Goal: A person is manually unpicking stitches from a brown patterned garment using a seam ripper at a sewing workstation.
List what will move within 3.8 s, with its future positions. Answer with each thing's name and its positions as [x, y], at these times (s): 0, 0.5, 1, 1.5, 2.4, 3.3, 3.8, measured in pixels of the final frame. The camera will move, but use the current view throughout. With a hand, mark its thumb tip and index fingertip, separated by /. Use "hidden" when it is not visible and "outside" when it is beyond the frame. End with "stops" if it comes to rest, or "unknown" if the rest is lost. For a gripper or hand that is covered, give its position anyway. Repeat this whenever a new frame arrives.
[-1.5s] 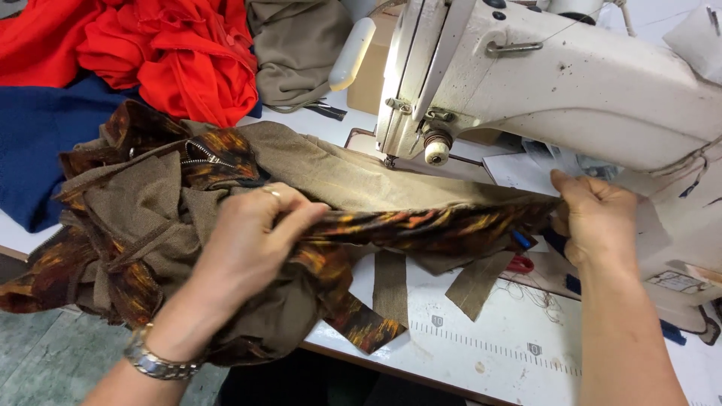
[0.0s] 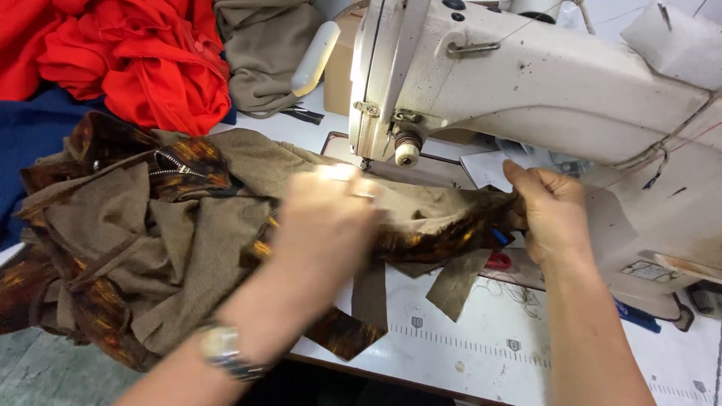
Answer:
left hand: [363, 214]/[363, 219] [397, 223]/[389, 236] [324, 217]/[298, 245] [310, 193]/[313, 183] [333, 222]/[355, 219] [343, 222]/[350, 245] [213, 193]/[210, 213]
right hand: [507, 162]/[547, 203] [507, 163]/[529, 213] [506, 168]/[549, 205] [505, 165]/[548, 203] [503, 163]/[547, 203] [490, 172]/[516, 211] [543, 162]/[576, 203]

